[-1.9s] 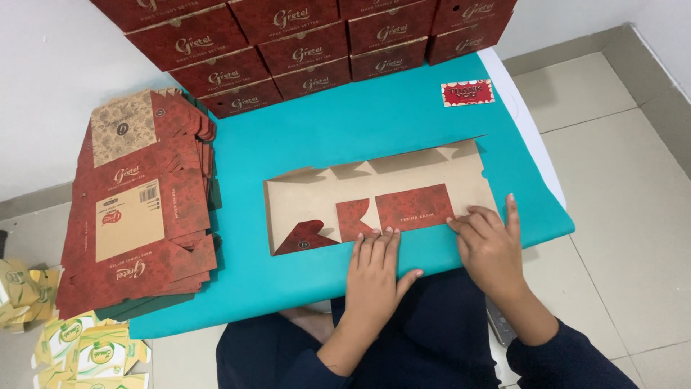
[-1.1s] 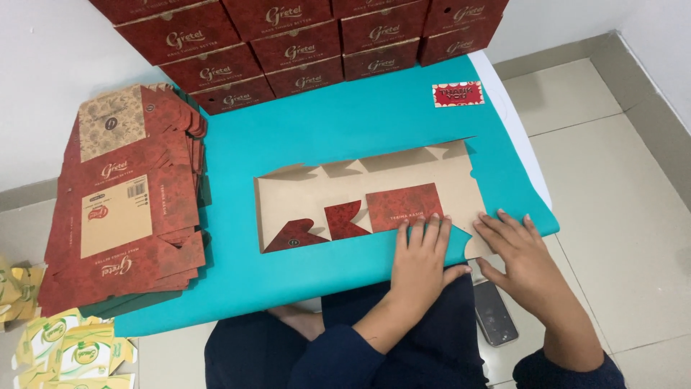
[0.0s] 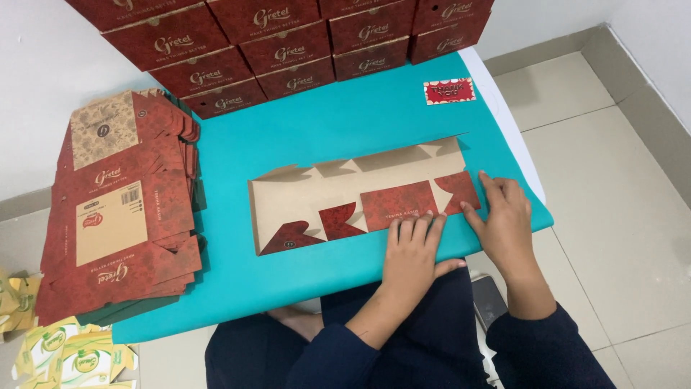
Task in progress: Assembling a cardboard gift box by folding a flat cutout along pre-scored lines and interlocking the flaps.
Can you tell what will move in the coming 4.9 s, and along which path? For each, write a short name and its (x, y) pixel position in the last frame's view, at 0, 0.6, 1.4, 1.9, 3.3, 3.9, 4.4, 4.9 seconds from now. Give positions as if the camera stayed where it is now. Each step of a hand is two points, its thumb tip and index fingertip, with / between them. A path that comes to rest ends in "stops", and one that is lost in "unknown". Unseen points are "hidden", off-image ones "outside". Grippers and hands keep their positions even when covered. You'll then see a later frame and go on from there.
red and kraft cardboard gift box: (362, 198) (361, 199) (362, 198) (345, 203) (343, 201) (347, 206) (356, 197) (367, 197)
left hand: (464, 264)/(444, 213) (466, 265)/(440, 215) (469, 265)/(439, 224) (398, 216)/(394, 180) (384, 228)/(385, 208) (322, 246)/(319, 240) (361, 231)/(363, 233) (374, 226)/(379, 222)
right hand: (466, 206)/(481, 178) (475, 208)/(465, 195) (451, 184)/(449, 138) (416, 222)/(417, 194) (408, 220)/(401, 213) (422, 229)/(410, 218) (425, 221)/(409, 214) (429, 223)/(414, 220)

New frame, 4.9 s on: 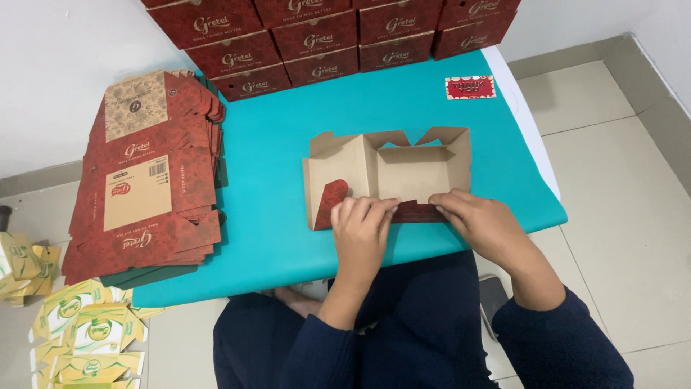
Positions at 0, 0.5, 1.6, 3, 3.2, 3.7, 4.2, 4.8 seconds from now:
red and kraft cardboard gift box: (387, 178) (388, 178) (356, 164) (384, 150) stops
left hand: (393, 206)/(398, 202) (406, 203)/(411, 195) (392, 240)/(358, 180) (344, 195)/(348, 186) (345, 197)/(349, 188) (348, 195)/(346, 189) (337, 191)/(333, 192) (347, 194)/(347, 190)
right hand: (446, 207)/(431, 204) (443, 210)/(429, 204) (410, 224)/(389, 207) (378, 183)/(374, 178) (376, 185)/(369, 178) (370, 193)/(363, 184) (372, 193)/(366, 185) (376, 195)/(366, 189)

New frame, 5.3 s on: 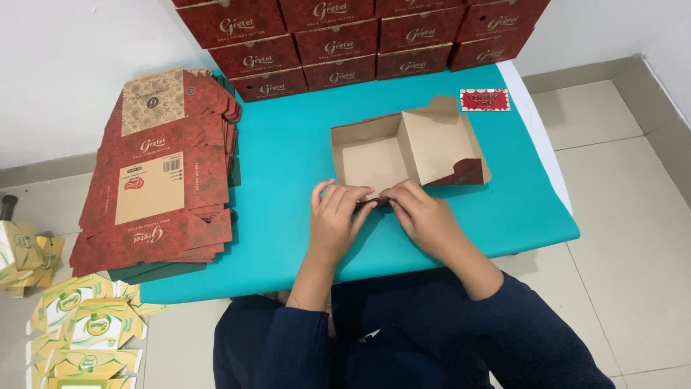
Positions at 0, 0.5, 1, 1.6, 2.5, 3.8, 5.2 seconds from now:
red and kraft cardboard gift box: (407, 150) (406, 145) (376, 169) (375, 170) (368, 170) (373, 172) (381, 185)
red thank-you card: (485, 100) (485, 100) (485, 100) (479, 95) (362, 206) (374, 205) (374, 205)
left hand: (376, 203)/(373, 188) (383, 207)/(376, 176) (340, 183)/(318, 157) (341, 185)/(331, 165) (337, 186)/(330, 168) (335, 185)/(325, 156) (352, 208)/(326, 159)
right hand: (393, 202)/(383, 195) (394, 200)/(382, 191) (423, 180)/(421, 192) (491, 107)/(485, 90) (387, 199)/(387, 207) (429, 99)/(418, 113) (420, 190)/(420, 146)

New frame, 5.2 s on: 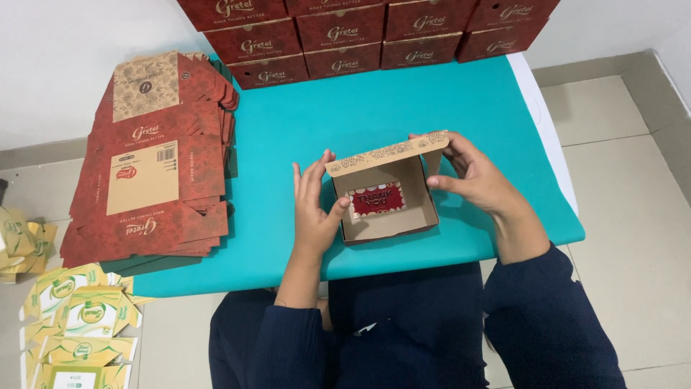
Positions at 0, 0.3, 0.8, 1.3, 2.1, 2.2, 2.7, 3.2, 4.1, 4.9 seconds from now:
red and kraft cardboard gift box: (385, 178) (385, 179) (387, 184) (389, 179) (387, 175) (389, 172) (390, 171) (390, 170) (412, 152) (512, 63)
left hand: (355, 202)/(329, 149) (344, 195)/(327, 153) (330, 192)/(330, 155) (345, 192)/(333, 153) (367, 206)/(359, 166) (367, 206)/(364, 169) (363, 199)/(365, 170) (365, 200)/(366, 173) (361, 202)/(356, 161) (362, 196)/(363, 167)
right hand: (426, 185)/(427, 138) (427, 184)/(427, 140) (428, 192)/(424, 147) (427, 191)/(427, 146) (428, 207)/(427, 182) (431, 202)/(427, 187) (435, 196)/(432, 188) (438, 197)/(434, 191) (407, 188)/(402, 180) (508, 94)/(508, 76)

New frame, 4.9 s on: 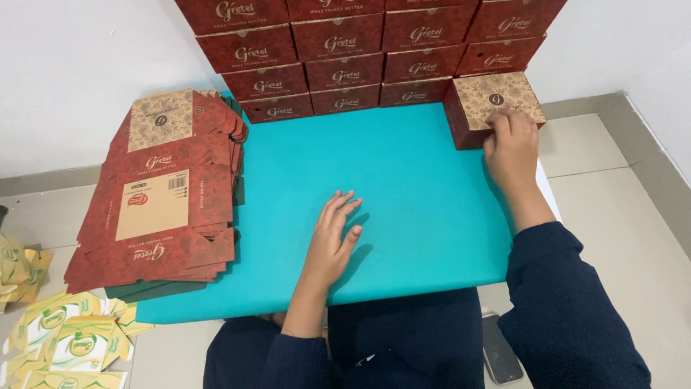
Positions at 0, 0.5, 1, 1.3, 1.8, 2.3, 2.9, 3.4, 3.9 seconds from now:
red and kraft flat box cutout: (157, 187) (157, 187) (152, 201) (156, 193) (128, 142) (124, 192) (392, 214) (391, 194) (392, 195)
left hand: (363, 226)/(364, 199) (241, 240)/(209, 206) (153, 284)/(147, 263) (149, 275)/(146, 246) (32, 218)/(25, 217) (116, 331)/(115, 328) (382, 309)/(381, 287) (403, 308)/(400, 276) (411, 299)/(387, 258)
right hand: (492, 135)/(491, 120) (418, 215)/(414, 194) (399, 225)/(399, 202) (399, 221)/(402, 198) (399, 222)/(403, 199) (413, 216)/(415, 193) (403, 315)/(392, 271) (398, 255)/(390, 240) (397, 274)/(395, 248)

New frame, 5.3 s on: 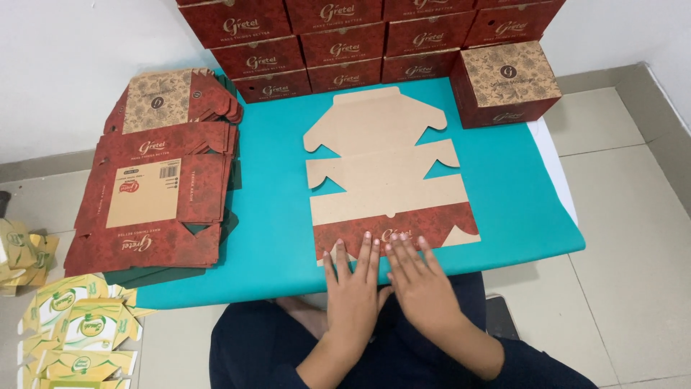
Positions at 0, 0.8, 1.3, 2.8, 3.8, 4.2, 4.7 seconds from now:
red and kraft flat box cutout: (387, 182) (387, 185) (386, 196) (392, 193) (399, 229) (383, 204) (389, 186)
left hand: (392, 288)/(374, 240) (376, 276)/(367, 247) (403, 274)/(381, 229) (401, 277)/(372, 230) (351, 268)/(297, 222) (330, 242)/(326, 260) (355, 248)/(332, 226)
right hand: (389, 278)/(390, 245) (424, 260)/(411, 241) (400, 173)/(393, 162) (400, 245)/(397, 235) (430, 221)/(420, 212) (421, 189)/(415, 157) (398, 248)/(388, 224)

